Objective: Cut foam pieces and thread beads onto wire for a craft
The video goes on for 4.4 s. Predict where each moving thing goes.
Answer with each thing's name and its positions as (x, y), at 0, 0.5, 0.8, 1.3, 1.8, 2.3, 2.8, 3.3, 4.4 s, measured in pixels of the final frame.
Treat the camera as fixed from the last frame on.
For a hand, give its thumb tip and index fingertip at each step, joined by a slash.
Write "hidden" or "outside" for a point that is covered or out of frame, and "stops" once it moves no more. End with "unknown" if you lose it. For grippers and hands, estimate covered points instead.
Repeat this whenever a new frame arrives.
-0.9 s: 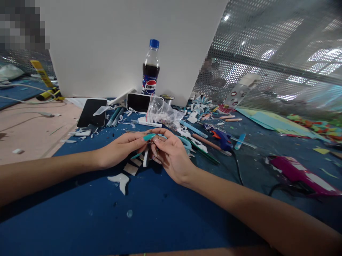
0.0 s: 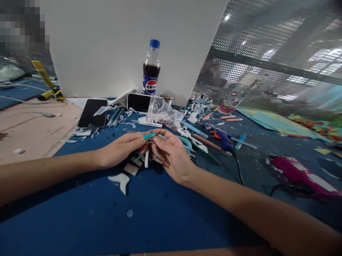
right hand: (153, 138)/(156, 135) (153, 138)/(155, 135) (152, 137)/(155, 135) (158, 136)/(156, 134) (164, 134)/(155, 133) (165, 132)/(156, 133) (165, 133)/(156, 133) (165, 132)/(156, 134) (167, 131)/(158, 134)

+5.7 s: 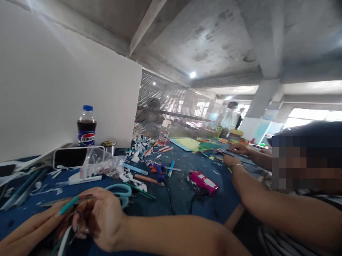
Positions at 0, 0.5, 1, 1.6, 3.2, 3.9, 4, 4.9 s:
wire loop with white foam piece: (66, 238) (62, 244) (64, 233) (63, 236) (59, 242) (58, 243) (59, 241) (60, 239)
right hand: (94, 194)/(80, 194) (93, 194)/(78, 198) (92, 189)/(79, 192) (89, 190)/(79, 193) (90, 188)/(75, 197) (91, 188)/(75, 197) (91, 187)/(75, 196) (87, 189)/(73, 196)

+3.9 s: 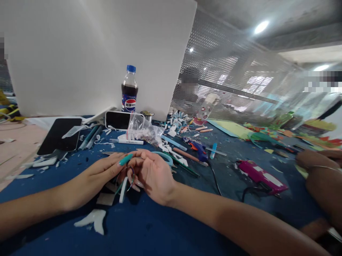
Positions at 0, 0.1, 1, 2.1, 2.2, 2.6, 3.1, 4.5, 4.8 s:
right hand: (144, 152)/(132, 156) (144, 151)/(132, 155) (141, 152)/(130, 155) (136, 154)/(131, 155) (135, 154)/(131, 155) (128, 162)/(131, 155) (128, 160)/(129, 156) (131, 159)/(131, 157) (136, 154)/(132, 159)

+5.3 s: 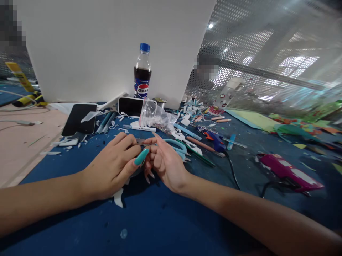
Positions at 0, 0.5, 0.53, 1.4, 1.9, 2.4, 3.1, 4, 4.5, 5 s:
wire loop with white foam piece: hidden hidden hidden (140, 167) (139, 168) (139, 168) (142, 163) (141, 167) (145, 158) (144, 160)
left hand: (140, 157)/(135, 168) (140, 157)/(137, 164) (140, 157)/(137, 164) (136, 143)/(135, 160) (142, 145)/(136, 160) (139, 142)/(133, 157) (136, 139)/(130, 153) (139, 143)/(136, 157) (137, 143)/(137, 157) (137, 144)/(134, 159)
right hand: (157, 136)/(148, 143) (157, 135)/(147, 143) (156, 135)/(147, 143) (150, 147)/(149, 141) (150, 150)/(150, 143) (146, 153)/(148, 143) (142, 145)/(142, 151) (142, 150)/(141, 160) (146, 139)/(139, 154) unknown

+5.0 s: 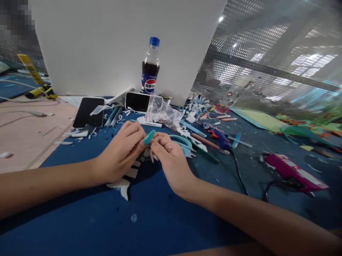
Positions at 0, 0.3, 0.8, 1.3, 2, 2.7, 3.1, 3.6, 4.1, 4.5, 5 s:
wire loop with white foam piece: (153, 153) (153, 153) (151, 154) (154, 157) (152, 160) (156, 152) (151, 160) (152, 156) (156, 153) (155, 156) (155, 157)
left hand: (147, 138)/(144, 151) (147, 138)/(143, 150) (148, 139)/(143, 149) (147, 138)/(144, 150) (146, 140)/(145, 152) (149, 142)/(144, 148) (150, 144)/(144, 150) (155, 154)/(144, 151) (153, 146)/(145, 150) (147, 138)/(144, 149) (148, 140)/(146, 150)

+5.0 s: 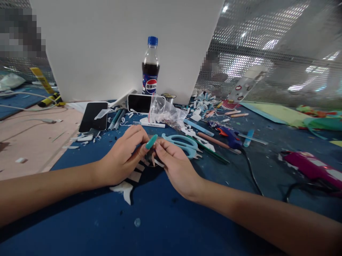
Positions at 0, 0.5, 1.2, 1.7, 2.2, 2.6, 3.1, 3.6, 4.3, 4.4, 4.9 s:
left hand: (149, 142)/(147, 152) (148, 139)/(146, 152) (152, 142)/(148, 153) (147, 142)/(143, 153) (144, 142)/(138, 153) (146, 134)/(143, 146) (147, 136)/(144, 147) (149, 137)/(143, 151) (153, 143)/(150, 154) (154, 145)/(151, 156) (156, 143)/(150, 154)
right hand: (154, 141)/(154, 152) (154, 141)/(153, 155) (154, 142)/(155, 155) (154, 144)/(154, 155) (154, 144)/(151, 154) (155, 140)/(156, 155) (156, 140)/(156, 153) (157, 139)/(158, 153) (159, 141)/(156, 156) (159, 141)/(156, 153) (163, 143)/(159, 155)

